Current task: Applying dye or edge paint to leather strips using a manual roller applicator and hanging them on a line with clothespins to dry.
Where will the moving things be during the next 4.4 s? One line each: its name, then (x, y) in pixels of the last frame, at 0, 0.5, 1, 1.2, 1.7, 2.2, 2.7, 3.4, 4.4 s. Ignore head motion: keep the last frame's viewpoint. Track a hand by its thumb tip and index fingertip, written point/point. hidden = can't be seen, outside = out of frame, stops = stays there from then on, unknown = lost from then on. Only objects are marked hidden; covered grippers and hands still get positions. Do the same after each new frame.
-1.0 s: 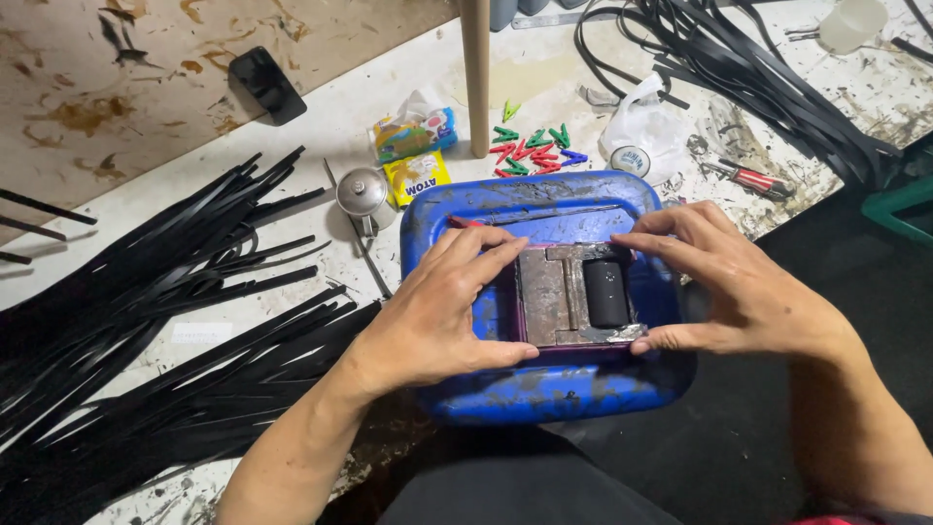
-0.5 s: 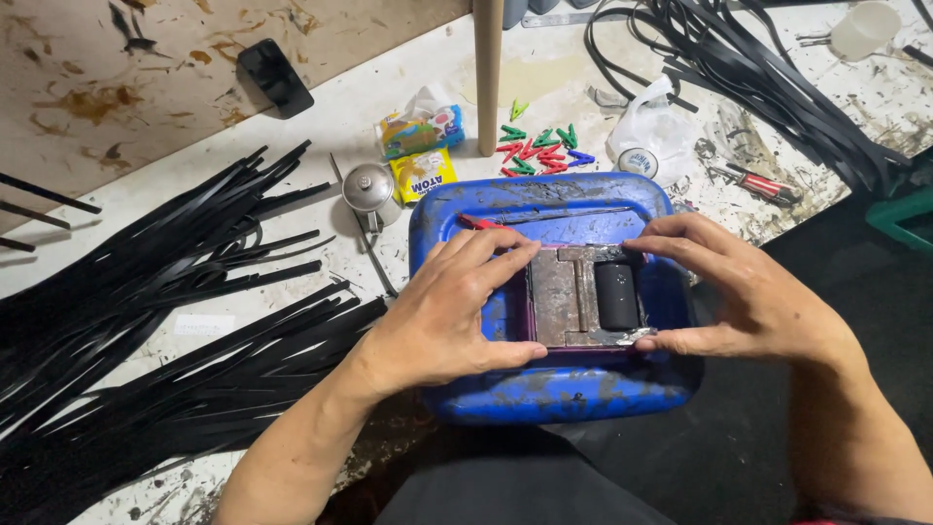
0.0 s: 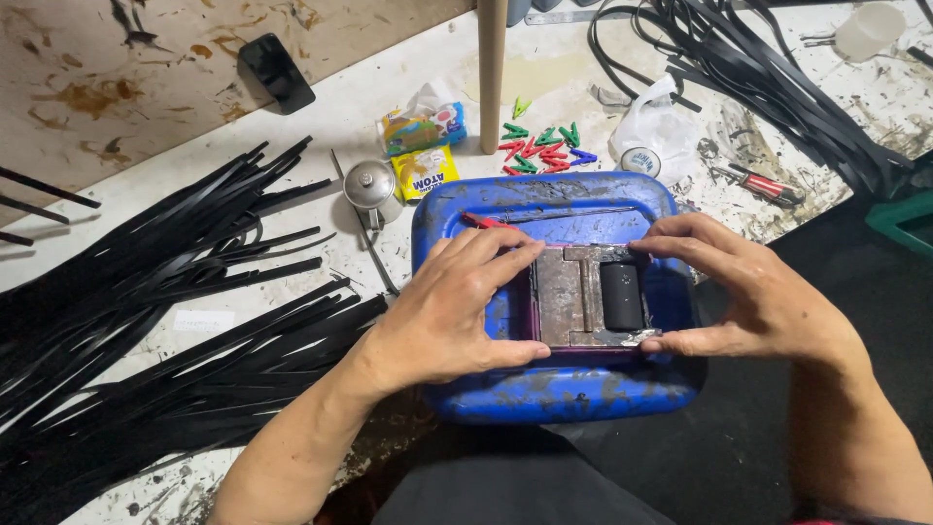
left hand: (545, 356)/(542, 248) (544, 356)/(546, 253) (545, 355)/(541, 246) (546, 355)/(542, 248) (551, 357)/(542, 248) (549, 358)/(542, 247) (546, 358)/(537, 220) (550, 365)/(541, 238) (554, 358)/(549, 245)

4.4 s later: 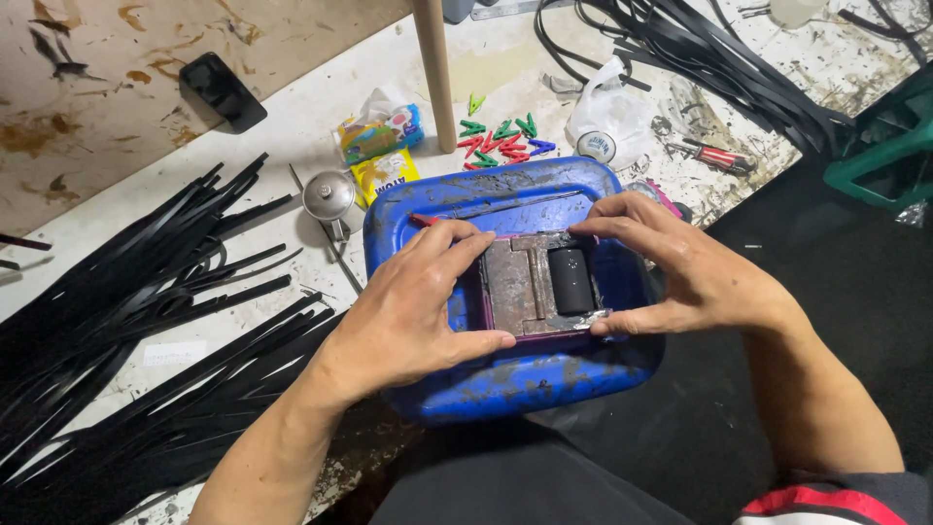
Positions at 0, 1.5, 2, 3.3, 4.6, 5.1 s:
purple and metal roller applicator: (542, 286) (540, 288) (524, 294) stops
black leather strip: hidden hidden hidden (315, 405) (304, 434) (459, 351)
left hand: (513, 347)/(497, 236) (467, 297)/(451, 306) (294, 357)/(296, 384) (301, 408)/(297, 399) (270, 460)/(260, 435) (416, 357)/(405, 356)
right hand: (603, 331)/(573, 229) (563, 290)/(599, 297) (411, 426)/(400, 410) (332, 406)/(325, 391) (356, 439)/(355, 415) (519, 345)/(498, 329)

